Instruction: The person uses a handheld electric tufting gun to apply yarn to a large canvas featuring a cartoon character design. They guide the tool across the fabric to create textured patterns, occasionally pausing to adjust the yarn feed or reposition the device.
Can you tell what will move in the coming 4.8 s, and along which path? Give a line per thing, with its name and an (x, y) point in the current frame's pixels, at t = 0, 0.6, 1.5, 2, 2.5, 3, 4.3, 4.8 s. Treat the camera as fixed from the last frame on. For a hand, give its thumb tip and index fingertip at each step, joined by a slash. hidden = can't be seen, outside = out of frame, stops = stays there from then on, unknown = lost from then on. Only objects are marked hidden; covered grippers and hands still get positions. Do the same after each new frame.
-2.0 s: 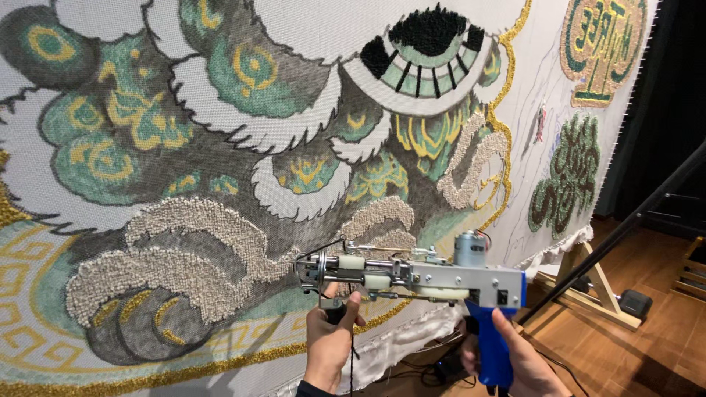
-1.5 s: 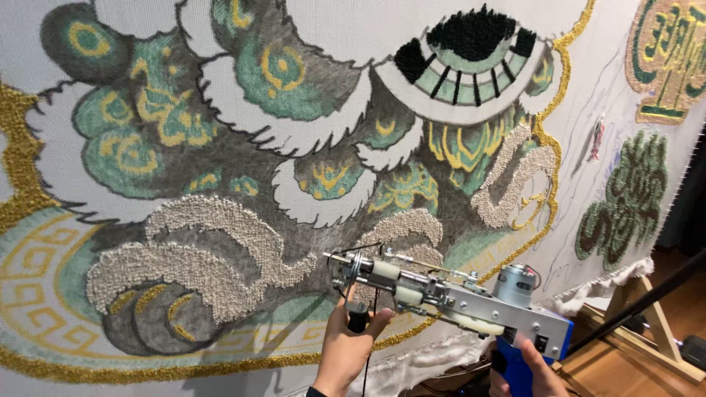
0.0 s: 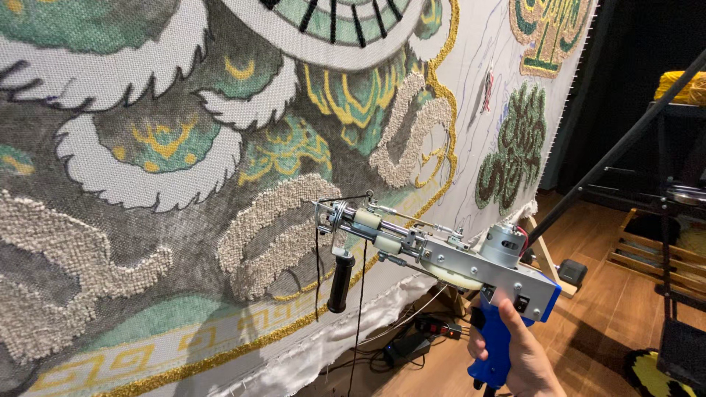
blue and silver tufting gun: (463, 267) (457, 285) (383, 319) (405, 350) (406, 352) (362, 341) (319, 334) (319, 326)
left hand: (402, 352)/(386, 338) (344, 380)/(333, 373) outside/(197, 341) (271, 391)/(278, 396) outside (239, 394)/(252, 395) outside/(196, 377) outside/(172, 383)
right hand: (508, 303)/(474, 308) (532, 345)/(482, 346) (498, 389)/outside outside (503, 396)/outside (440, 382)/(399, 393) (398, 373)/(365, 380) (413, 366)/(366, 376)

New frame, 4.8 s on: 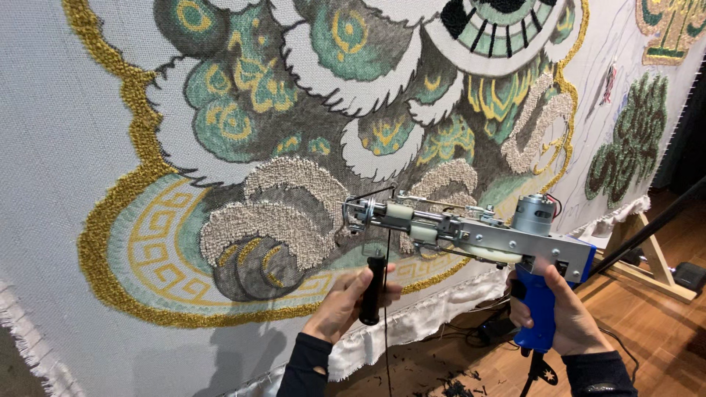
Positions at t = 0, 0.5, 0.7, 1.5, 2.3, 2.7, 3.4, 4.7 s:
blue and silver tufting gun: (491, 240) (483, 243) (480, 241) (472, 240) (477, 243) (474, 241) (466, 239) (425, 246)
left hand: (368, 272)/(392, 269) (381, 278)/(386, 253) (387, 286)/(393, 264) (384, 269)/(387, 268) (388, 289)/(397, 290) (386, 281)/(393, 288) (383, 265)/(382, 268) (329, 272)/(317, 259)
right hand: (553, 269)/(509, 281) (546, 271)/(502, 284) (542, 271)/(499, 284) (530, 266)/(491, 284) (532, 268)/(497, 283) (529, 267)/(495, 283) (516, 270)/(486, 285) (447, 297)/(427, 313)

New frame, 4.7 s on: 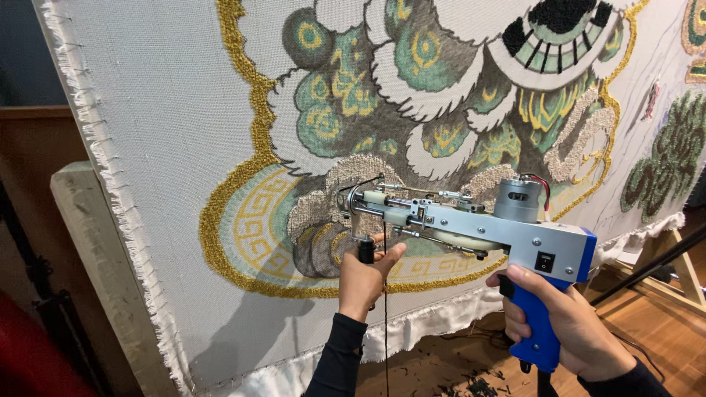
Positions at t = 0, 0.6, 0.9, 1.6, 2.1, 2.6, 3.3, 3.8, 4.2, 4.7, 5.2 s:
blue and silver tufting gun: (491, 230) (490, 230) (494, 233) (489, 227) (483, 225) (458, 221) (482, 232) (499, 237) (489, 235) (479, 229) (446, 225)
left hand: (403, 248)/(385, 240) (400, 245)/(383, 240) (401, 245)/(386, 242) (397, 242)/(385, 239) (395, 242)/(384, 237) (382, 239)/(373, 237) (390, 246)/(377, 237) (399, 249)/(384, 240) (392, 249)/(377, 240) (388, 243)/(373, 236) (373, 234)/(365, 228)
right hand: (513, 270)/(492, 285) (512, 270)/(491, 284) (517, 271)/(498, 284) (508, 265)/(497, 280) (505, 265)/(485, 280) (471, 255)/(458, 273) (502, 273)/(488, 277) (522, 279)/(512, 285) (512, 275)/(496, 282) (499, 270)/(484, 277) (453, 261)/(456, 271)

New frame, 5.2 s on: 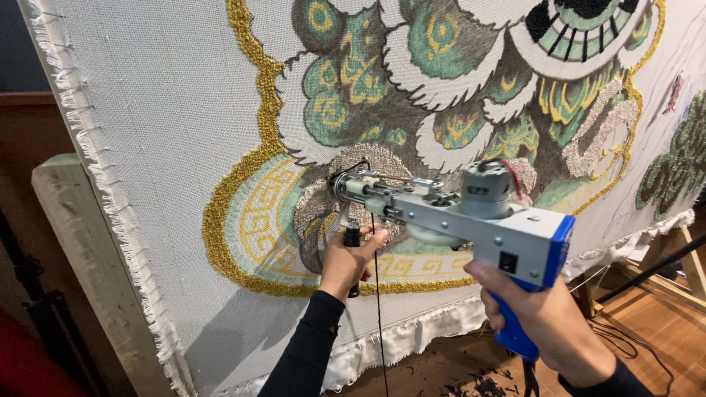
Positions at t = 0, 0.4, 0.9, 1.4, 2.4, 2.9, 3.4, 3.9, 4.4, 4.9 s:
blue and silver tufting gun: (463, 227) (458, 233) (454, 228) (455, 229) (455, 228) (455, 224) (456, 222) (472, 225) (531, 241) (526, 241)
left hand: (383, 235)/(374, 228) (377, 232)/(372, 230) (377, 230)/(370, 221) (377, 228)/(367, 218) (376, 228)/(365, 217) (377, 225)/(366, 214) (377, 223)/(366, 213) (386, 231)/(375, 216) (404, 240)/(412, 242) (403, 245)/(409, 245)
right hand: (476, 268)/(477, 278) (462, 274)/(455, 288) (457, 268)/(452, 286) (457, 267)/(455, 288) (488, 251)/(454, 276) (488, 247)/(456, 281) (491, 247)/(455, 281) (510, 254)/(464, 277) (596, 273)/(520, 284) (589, 273)/(512, 289)

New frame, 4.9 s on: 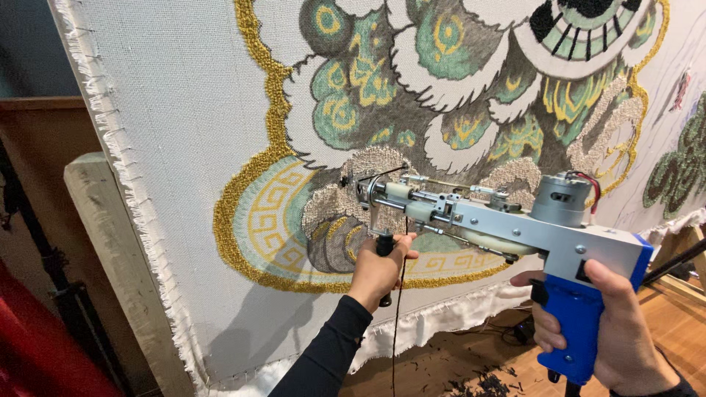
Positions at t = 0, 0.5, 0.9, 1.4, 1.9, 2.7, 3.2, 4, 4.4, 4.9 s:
blue and silver tufting gun: (529, 234) (509, 230) (506, 230) (491, 223) (458, 223) (455, 217) (459, 211) (464, 210) (458, 209) (479, 212)
left hand: (408, 238)/(414, 239) (400, 241)/(406, 242) (399, 241)/(403, 244) (394, 234)/(396, 240) (380, 223)/(380, 233) (376, 218)/(376, 221) (378, 215)/(375, 219) (378, 213)/(376, 209) (376, 215)/(373, 209) (390, 220)/(384, 213)
right hand: (591, 265)/(515, 281) (568, 258)/(501, 278) (564, 259)/(498, 277) (541, 250)/(484, 269) (488, 253)/(460, 263) (484, 240)/(455, 272) (488, 235)/(455, 269) (493, 232)/(456, 268) (488, 234)/(452, 266) (519, 242)/(468, 256)

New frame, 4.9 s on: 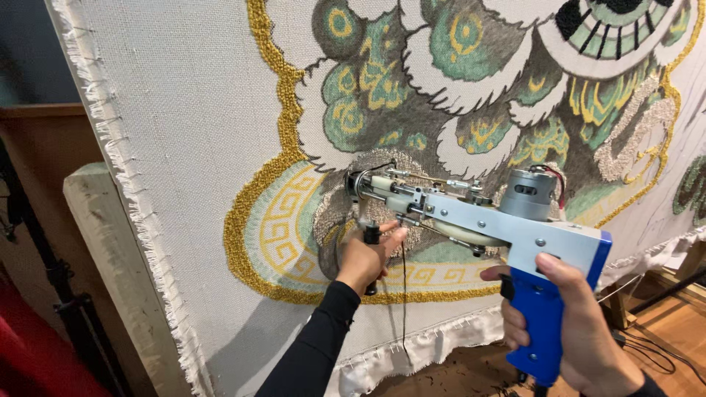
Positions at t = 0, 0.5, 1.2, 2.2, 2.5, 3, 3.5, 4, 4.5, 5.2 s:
blue and silver tufting gun: (499, 226) (558, 243) (576, 253) (556, 259) (544, 253) (529, 243) (549, 246) (546, 248) (544, 226) (532, 216)
left hand: (403, 233)/(397, 225) (430, 248)/(429, 248) (444, 251)/(439, 254) (380, 240)/(386, 241) (397, 263)/(400, 255) (415, 258)/(414, 267) (424, 280)/(411, 287) (416, 275)/(409, 252) (424, 242)/(428, 245) (420, 241)/(425, 240)
right hand: (546, 260)/(488, 273) (626, 282)/(543, 289) (663, 296)/(565, 292) (636, 303)/(549, 300) (611, 290)/(537, 293) (590, 276)/(523, 288) (616, 285)/(539, 293) (616, 283)/(540, 291) (616, 254)/(538, 277) (599, 241)/(529, 270)

